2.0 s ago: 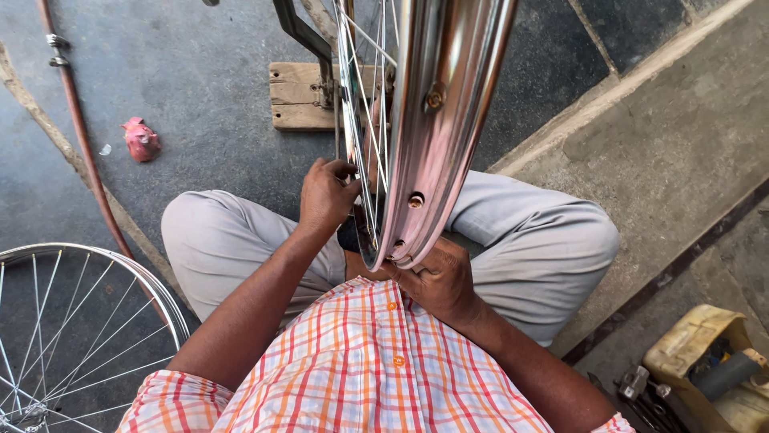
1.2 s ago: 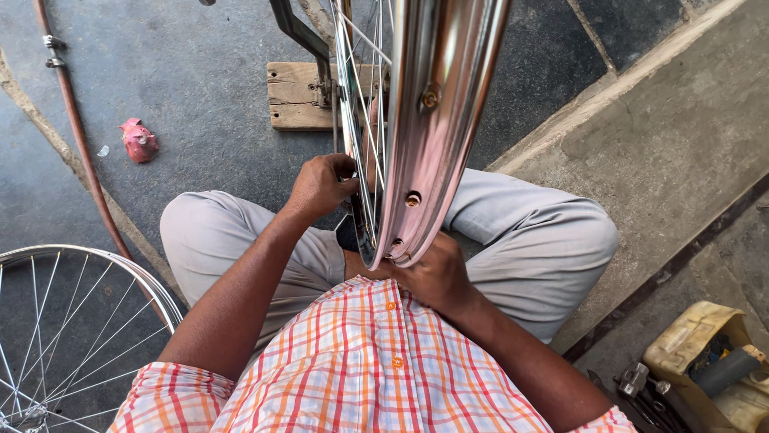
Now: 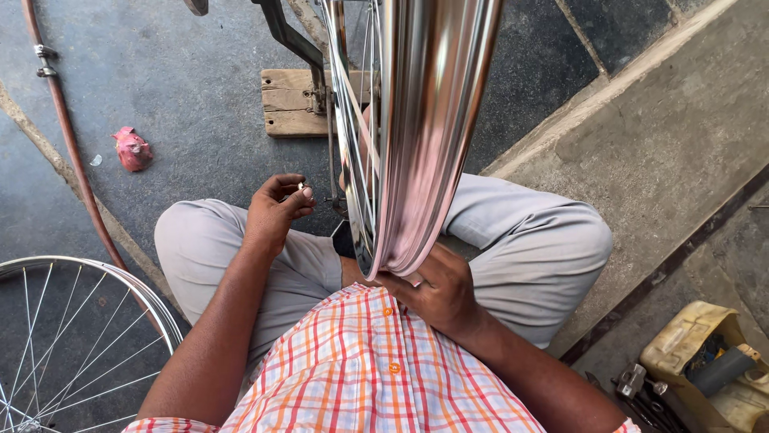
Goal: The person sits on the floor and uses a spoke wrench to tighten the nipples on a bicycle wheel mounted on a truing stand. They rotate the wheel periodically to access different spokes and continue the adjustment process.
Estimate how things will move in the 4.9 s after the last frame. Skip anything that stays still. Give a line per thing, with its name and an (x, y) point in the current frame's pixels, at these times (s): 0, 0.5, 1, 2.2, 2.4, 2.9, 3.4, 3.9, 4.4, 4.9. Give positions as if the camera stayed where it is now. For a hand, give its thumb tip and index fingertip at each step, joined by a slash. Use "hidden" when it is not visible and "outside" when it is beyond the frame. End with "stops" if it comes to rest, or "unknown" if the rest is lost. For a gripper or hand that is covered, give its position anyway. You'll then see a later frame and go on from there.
round metal spoke wrench: (302, 186) (312, 185) (323, 187) (360, 213) (358, 205) (335, 176) (358, 187) (358, 207) (357, 202) (320, 163)
left hand: (308, 191)/(303, 179) (309, 183)/(310, 172) (323, 196)/(321, 178) (358, 218)/(373, 204) (363, 212)/(367, 191) (339, 183)/(337, 167) (355, 194)/(363, 177) (358, 205)/(375, 196) (359, 207)/(368, 195) (324, 165)/(323, 151)
right hand: (378, 281)/(390, 261) (381, 273)/(391, 259) (381, 264)/(389, 254) (384, 283)/(391, 266) (382, 274)/(390, 263) (381, 264)/(388, 245) (377, 270)/(390, 262) (383, 282)/(392, 263) (377, 279)/(386, 262) (383, 274)/(390, 260)

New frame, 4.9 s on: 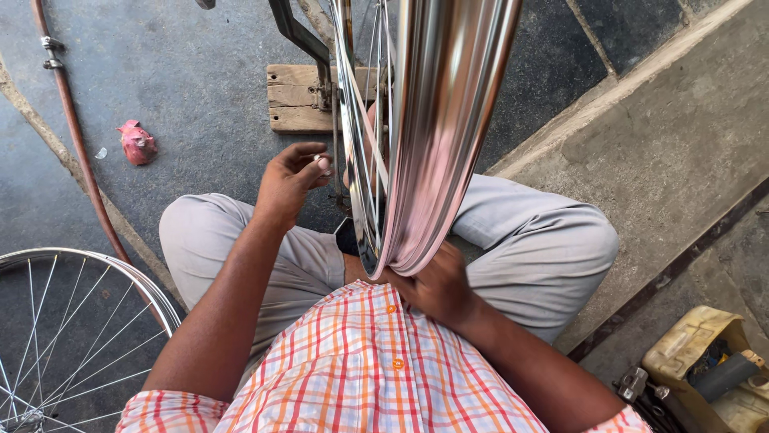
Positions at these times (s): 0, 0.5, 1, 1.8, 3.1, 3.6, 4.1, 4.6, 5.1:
round metal spoke wrench: (322, 160) (312, 178) (314, 177) (321, 176) (361, 199) (354, 196) (354, 197) (358, 191) (353, 184)
left hand: (326, 162)/(326, 148) (318, 181)/(316, 166) (318, 180)/(318, 164) (324, 185)/(321, 162) (356, 203)/(366, 186) (358, 202)/(351, 190) (365, 203)/(352, 190) (357, 200)/(356, 180) (347, 184)/(348, 171)

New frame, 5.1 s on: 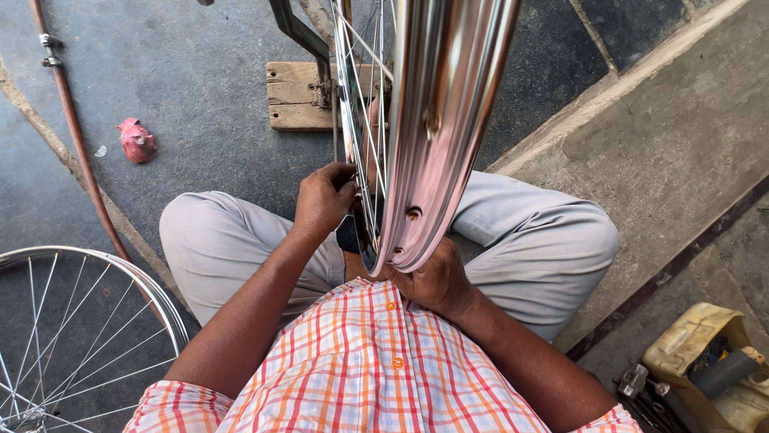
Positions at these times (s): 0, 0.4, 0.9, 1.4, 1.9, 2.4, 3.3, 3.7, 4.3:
round metal spoke wrench: (357, 182) (359, 182) (360, 210) (361, 197) (356, 183) (362, 187) (364, 201) (351, 180) (359, 180)
left hand: (351, 182)/(352, 169) (354, 181)/(355, 169) (354, 201)/(362, 195) (363, 203)/(360, 193) (369, 187)/(356, 160) (368, 195)/(359, 183) (366, 211)/(371, 193) (356, 190)/(353, 169) (357, 187)/(361, 173)

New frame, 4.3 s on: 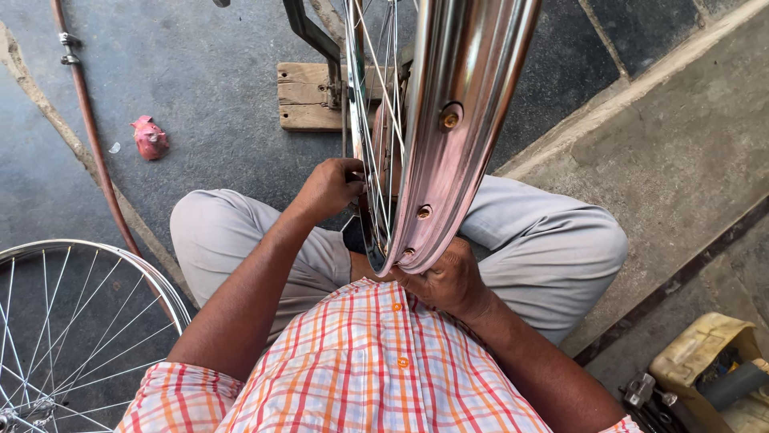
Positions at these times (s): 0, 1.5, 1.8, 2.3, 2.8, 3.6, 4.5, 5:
round metal spoke wrench: (362, 178) hidden (369, 195) (366, 189) (365, 187) (364, 185) (365, 184) (324, 176)
left hand: (360, 185)/(364, 171) (370, 180)/(364, 159) (370, 198)/(381, 184) (373, 199)/(373, 185) (368, 177)/(374, 165) (366, 188)/(359, 176) (364, 192)/(363, 176) (320, 174)/(316, 162)
right hand: (388, 269)/(399, 261) (387, 271)/(399, 262) (394, 278)/(399, 258) (390, 274)/(398, 256) (392, 250)/(394, 234) (384, 260)/(395, 246) (386, 257)/(397, 242) (385, 261)/(389, 244)

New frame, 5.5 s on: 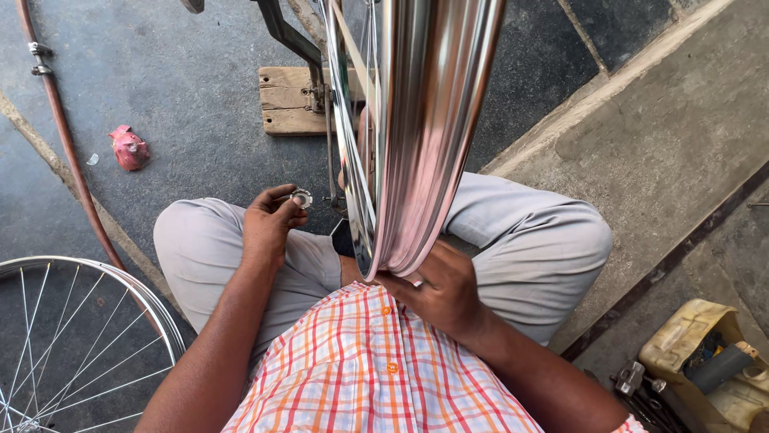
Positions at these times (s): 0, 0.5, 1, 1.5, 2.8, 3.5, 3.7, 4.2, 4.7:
round metal spoke wrench: (302, 198) (309, 201) (302, 203) (321, 197) (356, 192) (355, 215) (357, 202) (344, 187) (352, 187)
left hand: (296, 199)/(294, 188) (304, 201)/(301, 190) (298, 203)/(298, 191) (319, 198)/(318, 183) (358, 197)/(354, 188) (352, 211)/(366, 204) (358, 210)/(358, 197) (345, 189)/(342, 174) (354, 195)/(356, 184)
right hand: (378, 280)/(390, 260) (376, 276)/(388, 257) (377, 269)/(393, 259) (374, 262)/(384, 253) (378, 265)/(388, 256) (377, 276)/(385, 269) stops

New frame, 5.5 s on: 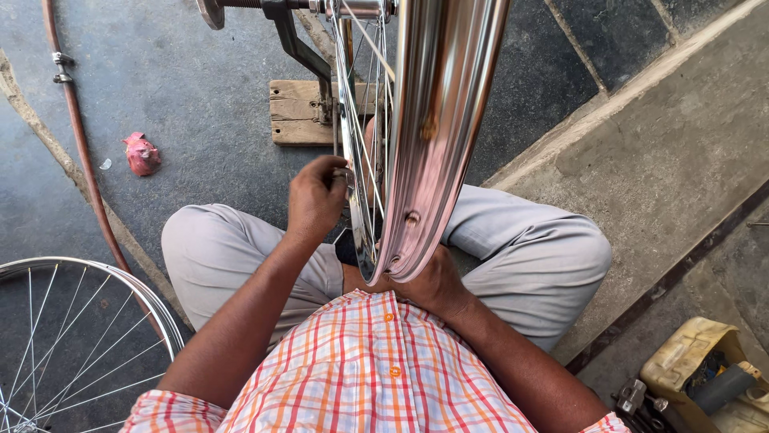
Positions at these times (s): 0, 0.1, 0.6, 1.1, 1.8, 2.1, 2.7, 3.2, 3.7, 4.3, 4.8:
chrome spoked bicycle wheel: (415, 140) (411, 138) (326, 131) (362, 162) (379, 163) (366, 159) (338, 124) (357, 124) (399, 143) stops
round metal spoke wrench: (346, 177) (336, 183) hidden hidden hidden hidden hidden hidden (344, 199) stops
left hand: (345, 181)/(348, 170) (338, 183)/(340, 171) (347, 206)/(347, 198) (351, 195)/(352, 186) (334, 202)/(337, 189) (334, 204)/(339, 190) (342, 210)/(349, 191) (336, 218)/(345, 204) (352, 204)/(345, 189) (343, 194)/(336, 191) (343, 201)/(336, 192)
right hand: (376, 273)/(391, 254) (374, 273)/(389, 256) (376, 278)/(382, 264) (367, 276)/(366, 266) (376, 274)/(374, 265) (372, 280)/(367, 268) (368, 285)/(372, 272) (362, 278)/(375, 268) (366, 263)/(377, 260) (363, 263)/(377, 249) (356, 279)/(372, 262)

